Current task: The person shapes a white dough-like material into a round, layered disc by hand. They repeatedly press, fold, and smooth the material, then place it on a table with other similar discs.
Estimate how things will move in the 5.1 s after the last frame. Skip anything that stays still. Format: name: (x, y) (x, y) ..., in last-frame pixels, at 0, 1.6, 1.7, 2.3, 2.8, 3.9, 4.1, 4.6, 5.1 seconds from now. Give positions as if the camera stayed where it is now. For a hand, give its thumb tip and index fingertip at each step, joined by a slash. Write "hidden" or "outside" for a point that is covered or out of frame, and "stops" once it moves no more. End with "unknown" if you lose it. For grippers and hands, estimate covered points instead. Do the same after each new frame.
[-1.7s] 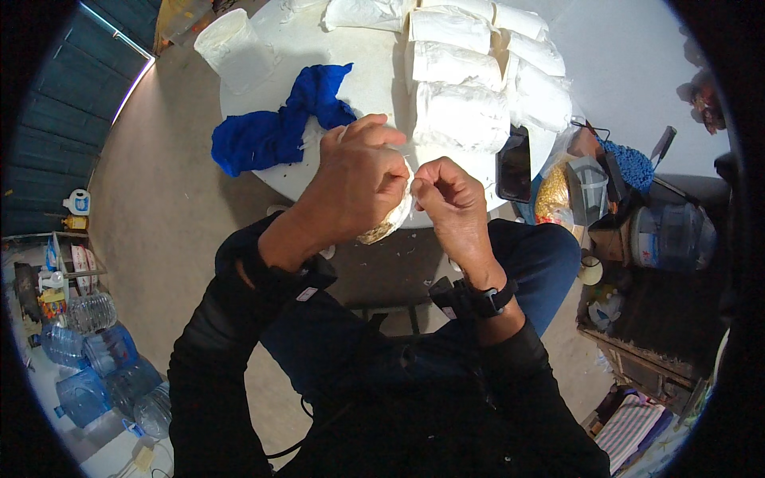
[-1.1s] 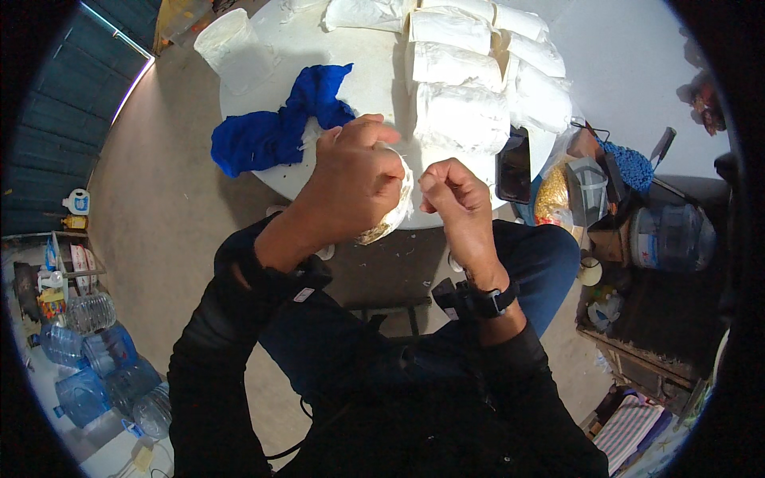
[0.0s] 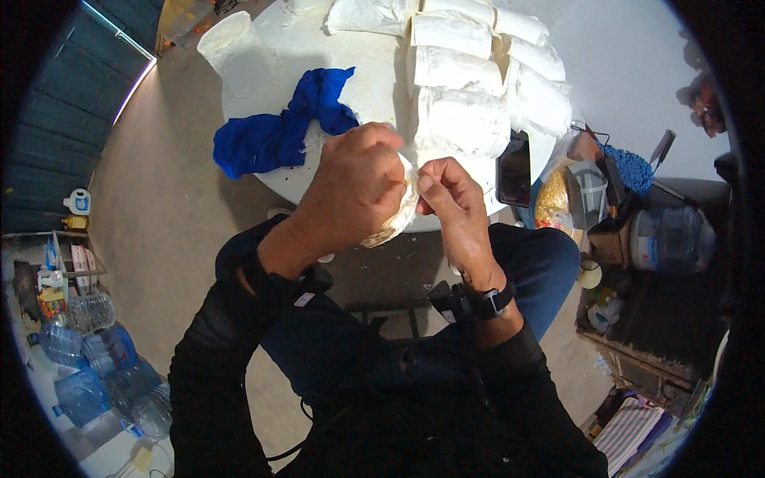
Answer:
cream-white spiral-layered roll: (394, 208) (383, 199) (383, 199) (392, 188) (393, 196) (397, 195) (398, 200) (406, 195) (405, 196)
left hand: (392, 181)/(393, 174) (319, 158)/(333, 124) (317, 152)/(326, 119) (351, 181)/(352, 149) (335, 179)/(347, 141) (329, 170)/(346, 135) (336, 171)/(345, 129) (356, 165)/(392, 151) (352, 168)/(371, 127)
right hand: (419, 180)/(417, 184) (422, 197)/(428, 142) (409, 223)/(428, 152) (457, 180)/(442, 145) (420, 166)/(408, 140) (447, 177)/(443, 144) (427, 177)/(412, 139) (412, 231)/(443, 165) (431, 177)/(435, 133)

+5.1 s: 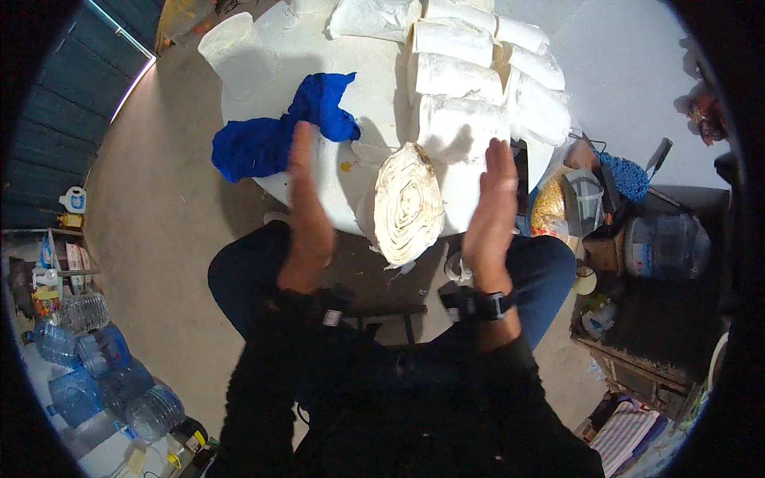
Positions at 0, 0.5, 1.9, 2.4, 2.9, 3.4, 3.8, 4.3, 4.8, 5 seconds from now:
cream-white spiral-layered roll: (406, 204) (408, 205) (406, 187) stops
left hand: (354, 176)/(373, 135) (354, 203)/(349, 183) (364, 190)/(364, 204) (367, 214)/(359, 195) (417, 235)/(381, 156) (409, 240)/(369, 154) (391, 243)/(374, 153) (395, 250)/(377, 155) (403, 247)/(375, 154) (399, 245)/(371, 156)
right hand: (433, 186)/(437, 141) (440, 195)/(442, 186) (463, 184)/(462, 195) (440, 206)/(432, 181) (456, 183)/(449, 157) (459, 211)/(470, 188) (452, 225)/(457, 188) (428, 238)/(424, 204) (415, 232)/(409, 209) (423, 215)/(408, 190)

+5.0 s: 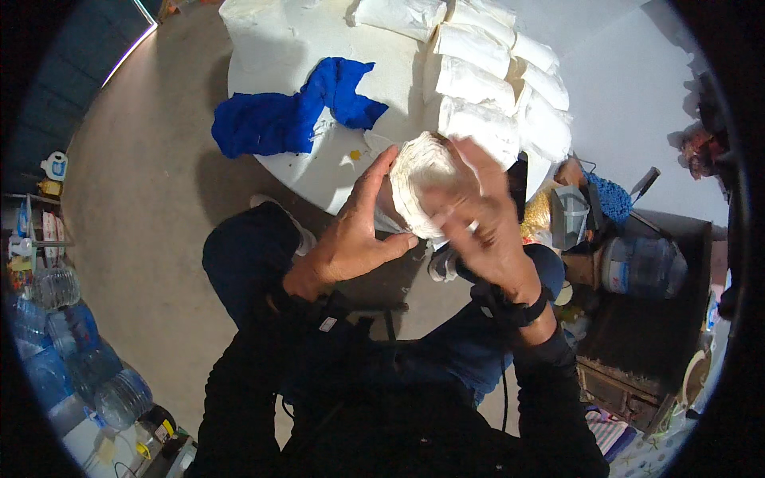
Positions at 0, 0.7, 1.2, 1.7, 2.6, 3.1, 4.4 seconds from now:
cream-white spiral-layered roll: (424, 185) (430, 187) (427, 200) (416, 205) (420, 188) (420, 193) (422, 202)
left hand: (409, 240)/(391, 148) (358, 160)/(347, 128) (374, 169)/(376, 120) (386, 136)/(404, 122) (374, 154)/(391, 122) (378, 135)/(416, 134) (424, 254)/(386, 177)
right hand: (440, 212)/(428, 186) (531, 177)/(517, 150) (487, 177)/(464, 143) (417, 266)/(454, 184) (467, 165)/(443, 137) (410, 253)/(459, 170) (457, 152)/(434, 124)

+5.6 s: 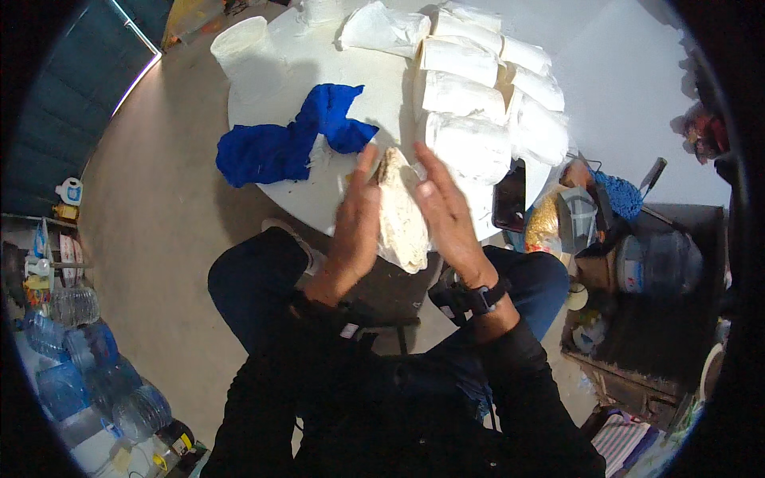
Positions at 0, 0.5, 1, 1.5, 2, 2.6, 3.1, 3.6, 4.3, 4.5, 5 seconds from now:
left hand: (355, 180)/(354, 145) (361, 173)/(362, 175) (363, 163)/(363, 171) (370, 155)/(373, 159) (380, 157)/(384, 163) (363, 170)/(367, 179) (368, 168)/(369, 177) (371, 167)/(374, 175) (368, 171)/(374, 180) (370, 173)/(376, 181) (371, 176)/(377, 180)
right hand: (423, 186)/(420, 154) (438, 198)/(441, 195) (442, 195)/(440, 206) (447, 194)/(445, 204) (448, 191)/(447, 201) (440, 214)/(444, 182) (400, 189)/(388, 163) (405, 190)/(382, 171) (399, 190)/(375, 175) stops

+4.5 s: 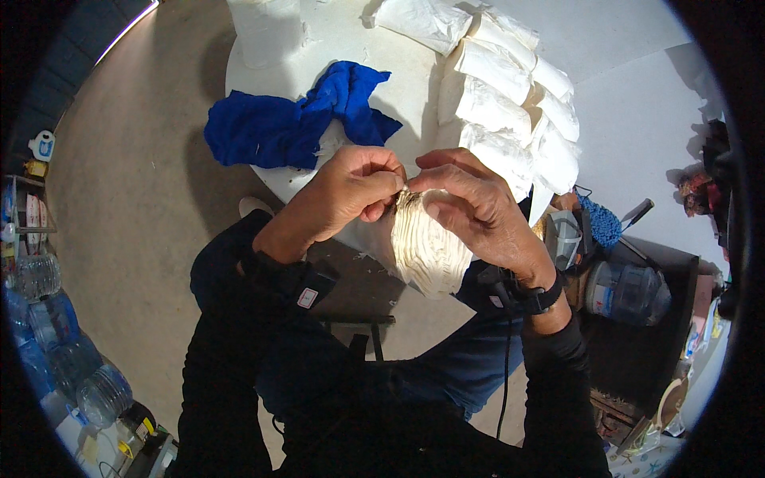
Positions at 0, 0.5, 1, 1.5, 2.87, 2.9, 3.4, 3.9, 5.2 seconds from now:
left hand: (402, 181)/(405, 190) (402, 185)/(406, 190) (397, 183)/(402, 189) (407, 188)/(411, 193) (403, 199)/(402, 201) (402, 199)/(402, 202) (395, 194)/(396, 201) (400, 203)/(400, 206) (400, 219)/(394, 222)
right hand: (433, 206)/(413, 188) (433, 206)/(413, 187) (431, 208)/(413, 194) (436, 206)/(416, 193) (434, 207)/(413, 201) (434, 206)/(413, 200) (432, 206)/(407, 203) (429, 206)/(408, 202) (434, 210)/(404, 211)

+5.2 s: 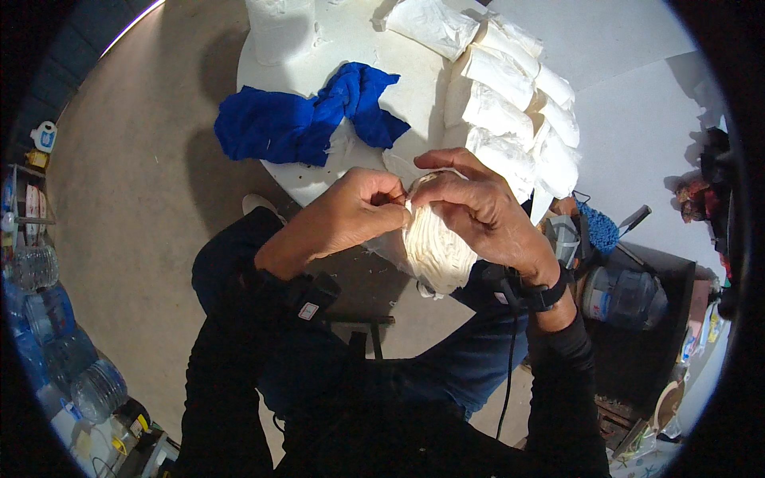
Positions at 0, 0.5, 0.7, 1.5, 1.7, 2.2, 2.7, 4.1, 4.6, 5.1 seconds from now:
cream-white spiral-layered roll: (435, 238) (431, 239) (427, 238) (420, 224) (420, 222) (426, 221) (429, 222) (438, 224) stops
left hand: (410, 216)/(404, 219) (407, 212)/(398, 217) (403, 227)/(391, 235) (381, 230)/(372, 245) (381, 225)/(368, 234) (396, 222)/(385, 203) (403, 228)/(395, 192) (421, 229)/(429, 165) (423, 231)/(437, 175) (426, 205)/(439, 180)
right hand: (442, 208)/(414, 208) (441, 231)/(419, 223) (436, 253)/(419, 233) (429, 253)/(430, 216) (435, 244)/(439, 214) (449, 237)/(459, 214) (454, 237)/(462, 212) (455, 246)/(466, 200) (485, 250)/(477, 233) (473, 262)/(462, 241)

